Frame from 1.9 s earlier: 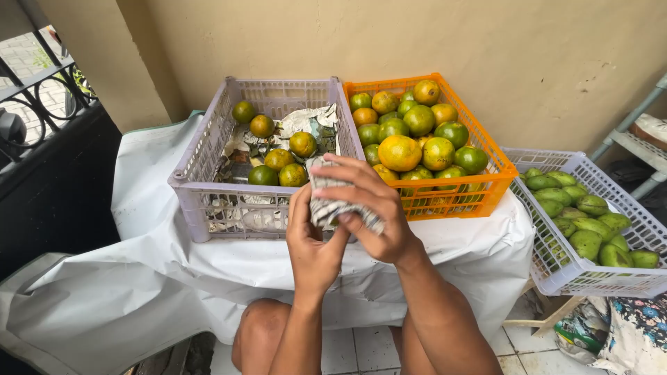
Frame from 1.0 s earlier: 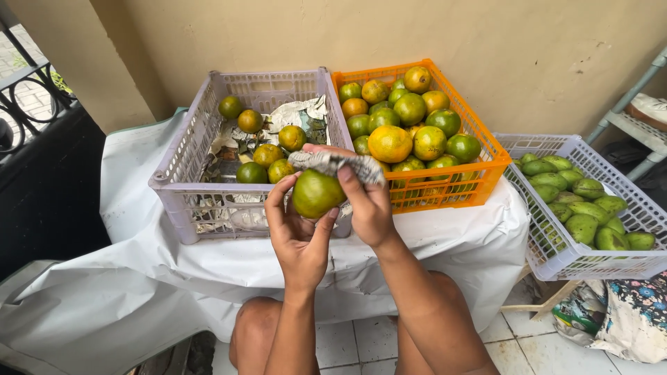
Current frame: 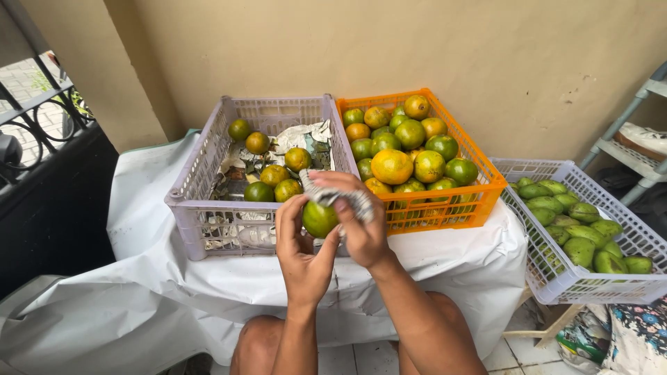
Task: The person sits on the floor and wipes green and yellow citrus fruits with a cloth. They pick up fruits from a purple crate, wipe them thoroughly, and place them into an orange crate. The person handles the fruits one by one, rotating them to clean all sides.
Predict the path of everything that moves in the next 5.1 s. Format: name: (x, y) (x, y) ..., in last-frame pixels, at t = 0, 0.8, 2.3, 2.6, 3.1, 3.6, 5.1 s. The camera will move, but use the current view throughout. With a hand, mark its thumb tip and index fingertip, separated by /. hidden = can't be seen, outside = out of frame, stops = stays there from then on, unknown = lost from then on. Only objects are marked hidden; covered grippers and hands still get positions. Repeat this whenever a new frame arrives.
checkered cloth: (342, 197) (346, 183) (336, 183) (326, 182) (313, 202) (300, 197) (321, 190)
large green citrus fruit: (321, 217) (319, 204) (319, 206) (317, 207) (314, 212) (305, 212) (312, 206)
left hand: (341, 225)/(308, 196) (334, 226)/(298, 192) (333, 225)/(301, 188) (331, 224)/(299, 187) (323, 235)/(296, 193) (322, 214)/(291, 189) (294, 214)/(300, 207)
right hand: (337, 197)/(311, 185) (344, 187)/(323, 167) (354, 175)/(358, 142) (348, 184)/(341, 178) (318, 226)/(304, 204) (310, 219)/(288, 200) (340, 198)/(320, 195)

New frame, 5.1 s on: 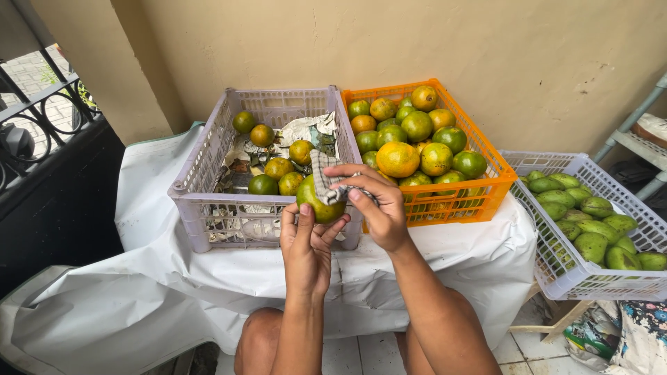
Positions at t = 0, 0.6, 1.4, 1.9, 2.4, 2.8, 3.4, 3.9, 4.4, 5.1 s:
checkered cloth: (330, 182) (368, 172) (363, 176) (364, 174) (364, 176) (363, 176) (361, 171) (337, 184) (341, 179) (320, 196)
large green citrus fruit: (320, 198) (332, 199) (327, 198) (328, 199) (330, 200) (327, 200) (341, 205) (327, 199) (343, 208) (325, 215)
left hand: (302, 206)/(308, 199) (330, 212)/(312, 192) (327, 213)/(305, 191) (326, 211)/(309, 192) (326, 211)/(312, 193) (325, 213)/(307, 193) (340, 223)/(318, 199) (325, 217)/(306, 200) (350, 223)/(319, 187) (333, 226)/(304, 194)
right hand: (350, 190)/(330, 188) (361, 184)/(361, 176) (355, 203)/(345, 201) (358, 199)/(345, 197) (357, 198)/(346, 199) (359, 198)/(344, 199) (384, 170)/(363, 152) (335, 207)/(329, 164) (360, 190)/(332, 165) (347, 210)/(312, 174)

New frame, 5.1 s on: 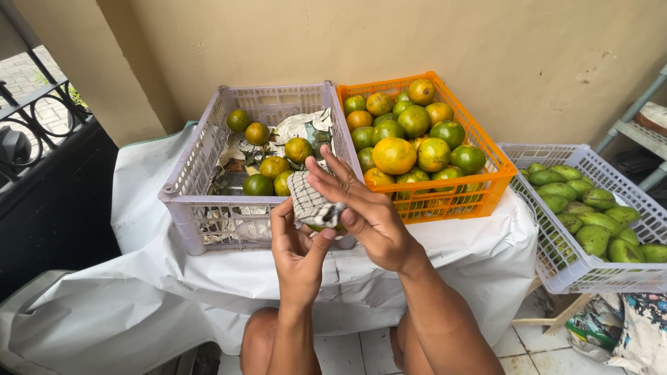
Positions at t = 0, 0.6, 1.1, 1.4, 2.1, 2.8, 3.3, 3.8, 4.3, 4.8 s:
checkered cloth: (314, 199) (321, 186) (340, 185) (323, 185) (337, 184) (366, 172) (328, 189) (327, 185) (314, 202) (331, 193)
large green citrus fruit: (321, 217) (317, 207) (340, 217) (301, 205) (315, 203) (296, 200) (325, 209) (312, 205) (316, 212) (325, 208)
left hand: (329, 228)/(299, 196) (325, 225)/(289, 195) (357, 245)/(321, 211) (327, 223)/(272, 203) (329, 231)/(286, 192) (289, 217)/(271, 182) (346, 228)/(305, 189) (300, 225)/(290, 194) (319, 223)/(290, 186) (317, 222)/(301, 183)
right hand: (342, 213)/(306, 177) (345, 203)/(315, 165) (366, 184)/(340, 169) (343, 196)/(316, 176) (351, 183)/(321, 161) (391, 165)/(364, 149) (345, 202)/(315, 180) (345, 195)/(319, 169) (331, 230)/(298, 202) (333, 219)/(320, 173)

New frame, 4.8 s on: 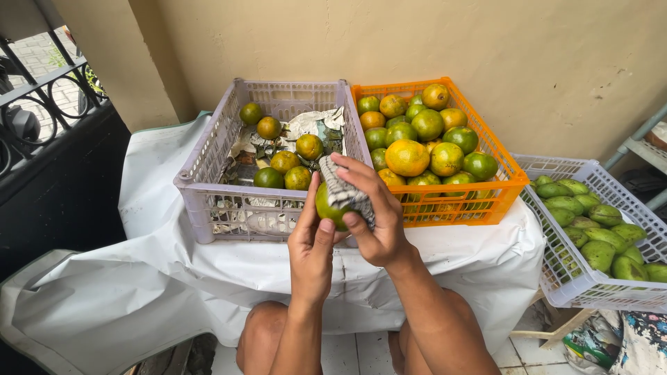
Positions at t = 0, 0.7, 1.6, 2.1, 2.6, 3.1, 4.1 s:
checkered cloth: (345, 190) (347, 177) (380, 174) (324, 197) (359, 175) (345, 184) (353, 181)
large green citrus fruit: (336, 205) (337, 201) (334, 199) (344, 204) (356, 209) (337, 207) (343, 208)
left hand: (327, 218)/(312, 179) (335, 214)/(317, 184) (330, 212)/(318, 186) (325, 222)/(307, 194) (359, 231)/(333, 185) (347, 226)/(314, 181) (353, 235)/(320, 188)
right hand: (346, 215)/(334, 169) (371, 184)/(342, 158) (409, 168)/(387, 147) (336, 225)/(311, 197) (379, 175)/(347, 159) (370, 196)/(343, 164) (379, 193)/(351, 167)

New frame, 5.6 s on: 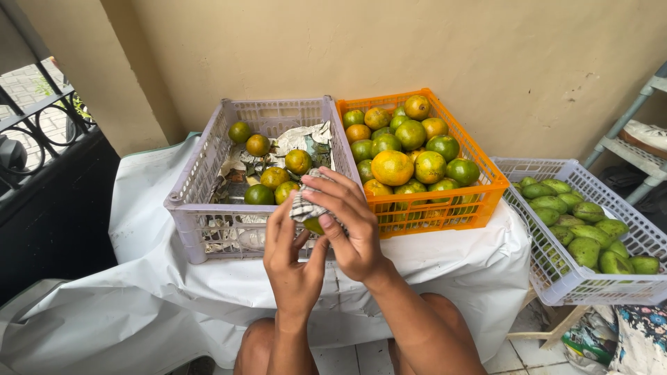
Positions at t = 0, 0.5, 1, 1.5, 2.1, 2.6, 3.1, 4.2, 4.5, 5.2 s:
checkered cloth: (311, 201) (317, 187) (321, 208) (335, 193) (340, 197) (327, 216) (321, 188) (363, 195) (331, 214) (321, 208)
large green citrus fruit: (316, 217) (306, 209) (323, 224) (317, 210) (346, 224) (329, 221) (314, 218) (301, 214) (312, 229) (319, 223)
left hand: (328, 239)/(302, 197) (321, 229)/(289, 197) (335, 243)/(316, 208) (326, 235)/(291, 205) (355, 252)/(322, 211) (337, 246)/(311, 207) (333, 245)/(289, 214) (323, 243)/(277, 208) (339, 250)/(307, 203) (330, 250)/(309, 207)
right hand: (319, 217)/(302, 196) (332, 206)/(313, 178) (325, 215)/(311, 193) (324, 230)/(319, 170) (354, 198)/(326, 185) (322, 240)/(303, 219) (338, 197)/(313, 174) (377, 202)/(357, 168) (319, 234)/(309, 200) (310, 207)/(296, 192)

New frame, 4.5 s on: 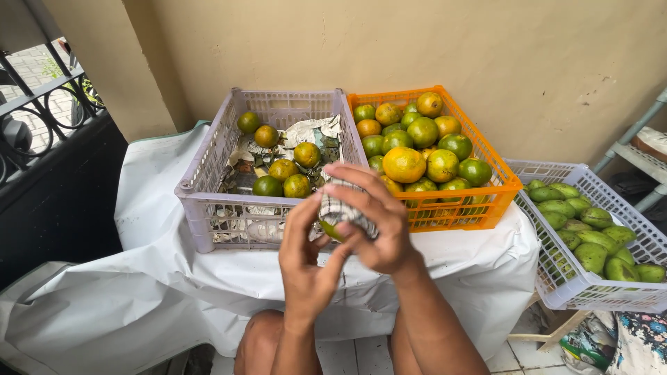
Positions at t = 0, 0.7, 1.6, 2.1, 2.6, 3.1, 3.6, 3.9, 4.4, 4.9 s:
checkered cloth: (347, 206) (336, 200) (350, 176) (384, 84) (383, 97) (343, 94) (302, 135) (279, 158) (341, 101) (389, 194)
large green citrus fruit: (336, 222) (340, 216) (328, 185) (374, 93) (379, 107) (374, 106) (368, 104) stops
yellow-orange citrus fruit: (282, 171) (282, 171) (282, 171) (282, 171) (282, 171) (282, 171) (282, 171) (283, 166) (319, 95) (351, 191)
left hand: (351, 243)/(321, 194) (342, 242)/(322, 199) (336, 232)/(302, 189) (320, 215)/(303, 187) (318, 213)/(306, 187) (316, 213)/(304, 189) (313, 217)/(306, 190) (311, 217)/(305, 189) (311, 215)/(305, 186) (347, 230)/(318, 188)
right hand: (334, 226)/(325, 191) (325, 198)/(310, 182) (326, 219)/(335, 158) (368, 105)/(388, 90) (378, 119)/(384, 101) (341, 106)/(345, 94) (289, 158)/(267, 149) (282, 177)/(277, 152) (312, 112)/(322, 73) (356, 221)/(359, 162)

